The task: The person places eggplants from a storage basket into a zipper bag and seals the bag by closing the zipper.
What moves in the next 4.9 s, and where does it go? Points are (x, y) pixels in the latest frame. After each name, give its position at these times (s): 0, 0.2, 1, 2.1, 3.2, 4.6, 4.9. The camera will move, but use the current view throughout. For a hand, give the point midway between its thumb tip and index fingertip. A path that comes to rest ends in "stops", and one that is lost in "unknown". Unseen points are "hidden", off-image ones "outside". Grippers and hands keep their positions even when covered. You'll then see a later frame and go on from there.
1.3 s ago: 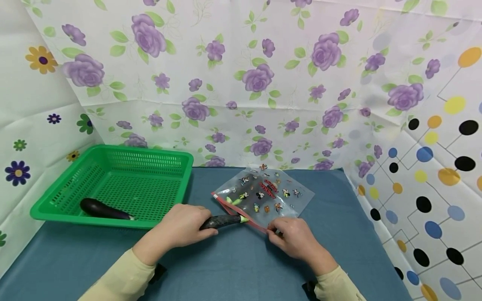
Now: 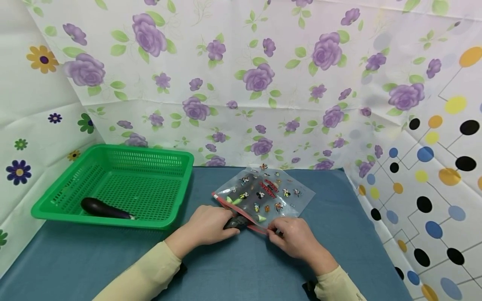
dark eggplant with light green stem: (236, 222) (239, 221) (243, 219) (252, 217) (256, 215) (258, 213) (259, 213)
left hand: (230, 228) (233, 227) (237, 225) stops

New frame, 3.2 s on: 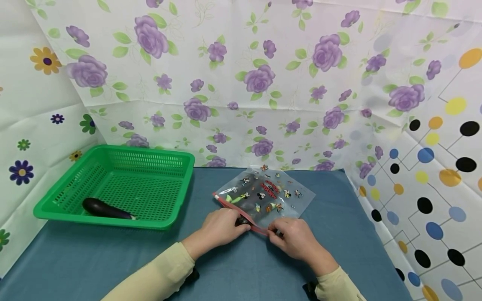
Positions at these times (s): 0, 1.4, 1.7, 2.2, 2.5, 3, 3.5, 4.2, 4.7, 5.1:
dark eggplant with light green stem: (256, 216) (259, 213) (259, 214) (262, 213) stops
left hand: (242, 226) (244, 225) (241, 224) (242, 224) (247, 221) (246, 225) (242, 225) (235, 219) (228, 210) (213, 199)

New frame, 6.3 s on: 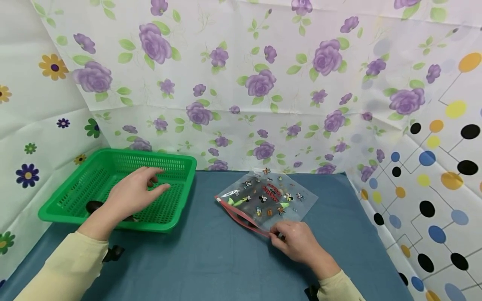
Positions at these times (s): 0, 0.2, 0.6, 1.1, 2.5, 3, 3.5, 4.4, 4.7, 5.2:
glossy purple eggplant: (110, 213) (110, 213) (110, 213) (110, 213) (112, 215) (116, 213) (121, 211) (129, 200) (136, 195) (143, 185)
left hand: (169, 179) (164, 177) (152, 178) (143, 184) (131, 207) unknown

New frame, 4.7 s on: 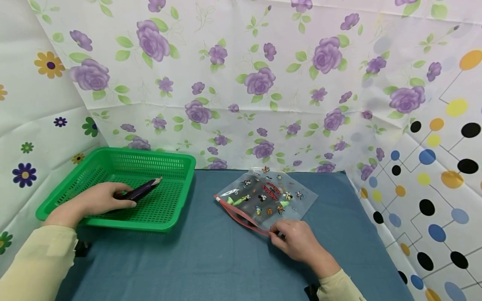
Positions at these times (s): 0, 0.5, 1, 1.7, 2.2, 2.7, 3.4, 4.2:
glossy purple eggplant: (134, 194) (142, 185) (153, 180) (167, 180) (179, 184) (188, 188) (205, 198) (220, 209)
left hand: (136, 197) (146, 187) (157, 184) (171, 184) (182, 187) (190, 191) (207, 201) (219, 210)

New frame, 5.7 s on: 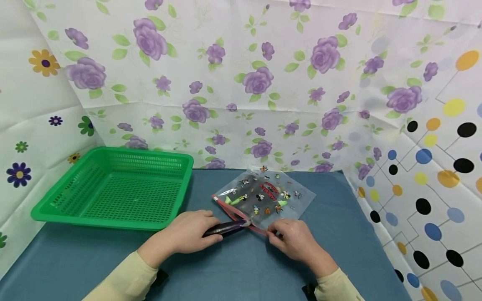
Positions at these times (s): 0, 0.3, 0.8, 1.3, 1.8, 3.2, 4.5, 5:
glossy purple eggplant: (221, 228) (220, 231) (224, 230) (233, 231) (240, 229) (249, 228) (254, 226) (256, 225)
left hand: (220, 231) (219, 233) (222, 233) (232, 234) (238, 232) (235, 231) (237, 227) (243, 229)

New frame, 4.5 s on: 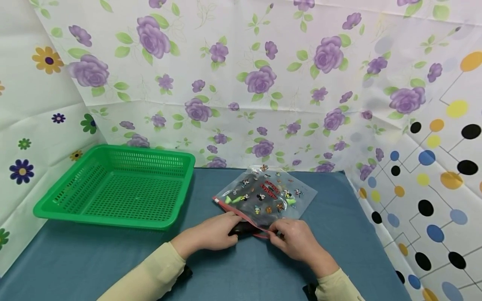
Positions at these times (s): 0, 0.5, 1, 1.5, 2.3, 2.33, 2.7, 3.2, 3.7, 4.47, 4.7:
glossy purple eggplant: (255, 226) (257, 224) (261, 222) (263, 222) (269, 220) (268, 220) (270, 218) (272, 216) stops
left hand: (238, 227) (244, 229) (244, 231) (241, 230) (242, 230) (242, 230) (247, 230) (248, 231) (247, 232) (244, 229) (240, 225)

